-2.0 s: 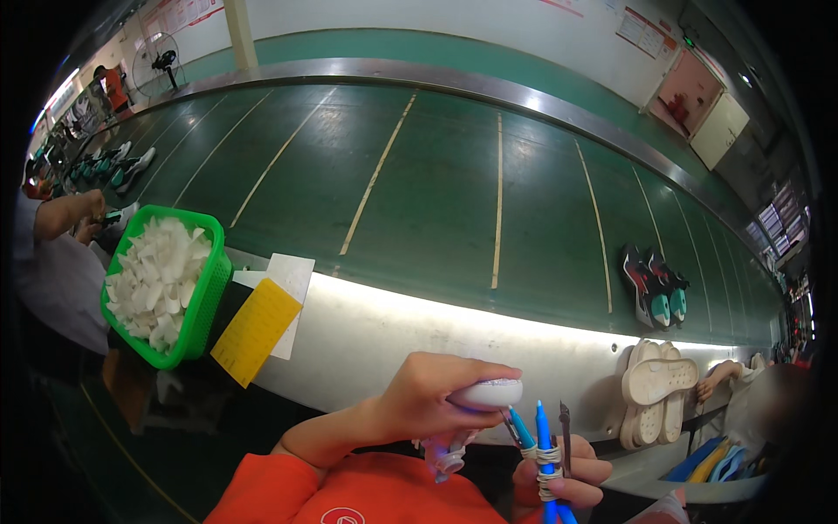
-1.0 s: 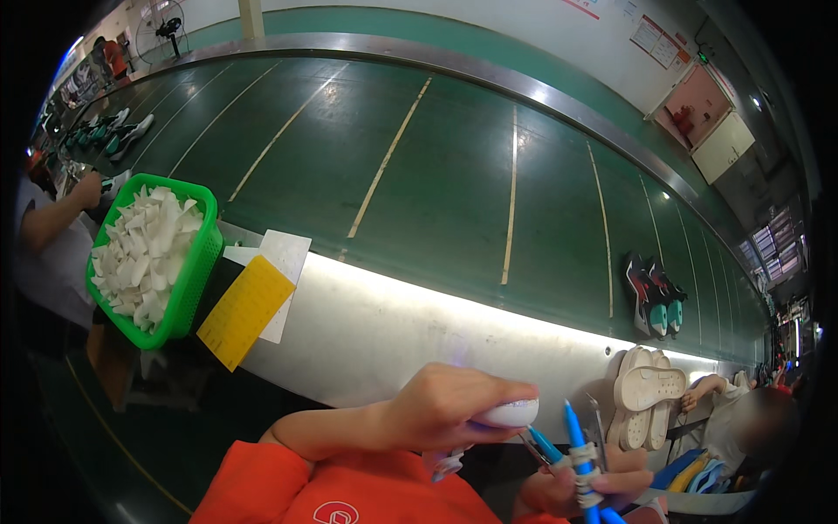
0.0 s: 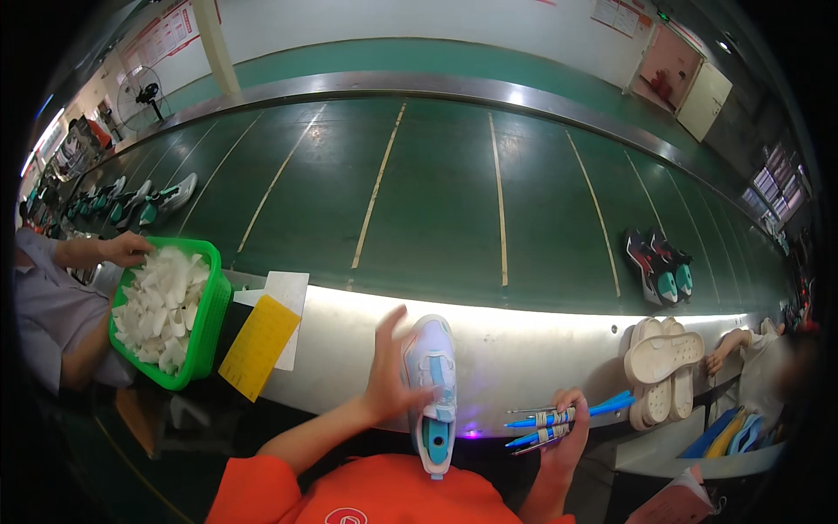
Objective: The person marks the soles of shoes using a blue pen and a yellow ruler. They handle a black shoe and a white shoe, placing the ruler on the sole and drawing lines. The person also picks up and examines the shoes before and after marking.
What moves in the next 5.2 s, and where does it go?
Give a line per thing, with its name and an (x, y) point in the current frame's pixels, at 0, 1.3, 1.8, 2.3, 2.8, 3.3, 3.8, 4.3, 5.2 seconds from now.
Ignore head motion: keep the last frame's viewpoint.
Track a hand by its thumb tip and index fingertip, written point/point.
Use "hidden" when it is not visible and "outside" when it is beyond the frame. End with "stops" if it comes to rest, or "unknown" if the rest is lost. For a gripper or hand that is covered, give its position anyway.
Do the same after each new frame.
white and light blue sneaker: (432, 390) (453, 407) (453, 405) (452, 406) (451, 406) (448, 405) (452, 404) (458, 406) (439, 370)
rubber-banded bundle of blue pens and metal tools: (555, 421) (553, 471) (555, 469) (549, 472) (549, 474) (548, 472) (547, 491) (577, 491) (559, 410)
left hand: (445, 394)/(429, 348) (469, 463)/(487, 404) (469, 461)/(488, 400) (469, 461)/(485, 399) (467, 463)/(485, 401) (467, 461)/(485, 399) (469, 461)/(487, 395) (475, 462)/(492, 399) (442, 303)/(425, 288)
right hand: (585, 397)/(563, 412) (564, 469)/(552, 462) (564, 470)/(555, 459) (557, 477)/(548, 465) (555, 480)/(548, 465) (554, 479)/(547, 464) (522, 512)/(530, 485) (574, 513)/(580, 489) (550, 409)/(567, 394)

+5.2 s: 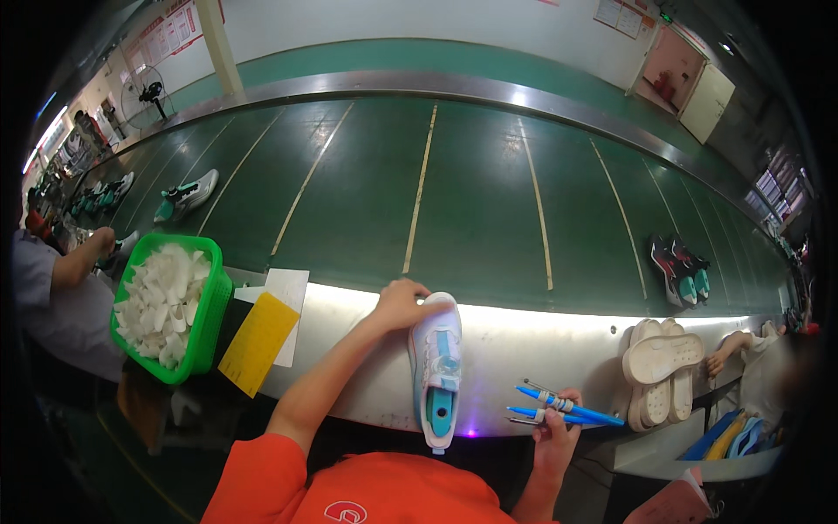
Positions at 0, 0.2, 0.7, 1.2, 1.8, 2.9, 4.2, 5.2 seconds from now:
white and light blue sneaker: (437, 369) (437, 371) (448, 401) (463, 399) (459, 397) (465, 400) (441, 355) (461, 402)
rubber-banded bundle of blue pens and metal tools: (557, 410) (560, 415) (567, 420) (552, 441) (536, 437) (547, 423) (565, 409) (545, 444)
left hand: (441, 302)/(425, 288) (453, 301)/(445, 298) (486, 398)/(481, 361) (496, 393)/(499, 353) (486, 394)/(490, 353) (494, 398)/(500, 359) (463, 317)/(447, 283) (489, 399)/(489, 357)
right hand: (547, 409)/(565, 395) (549, 413)/(567, 402) (565, 417)/(581, 410) (528, 469)/(563, 465) (504, 433)/(533, 463) (528, 460)/(560, 442) (564, 402)/(575, 400) (514, 459)/(558, 464)

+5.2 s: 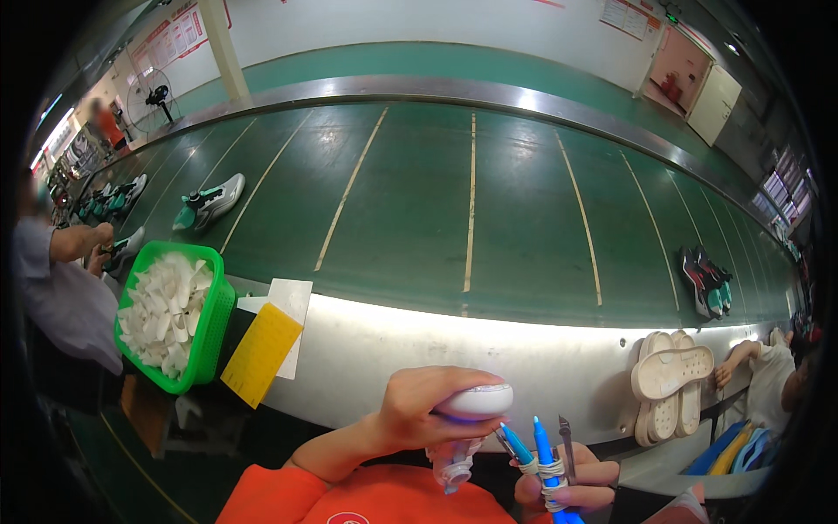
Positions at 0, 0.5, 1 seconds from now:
right hand: (515, 484)/(560, 490) (508, 475)/(547, 486) (508, 469)/(555, 488)

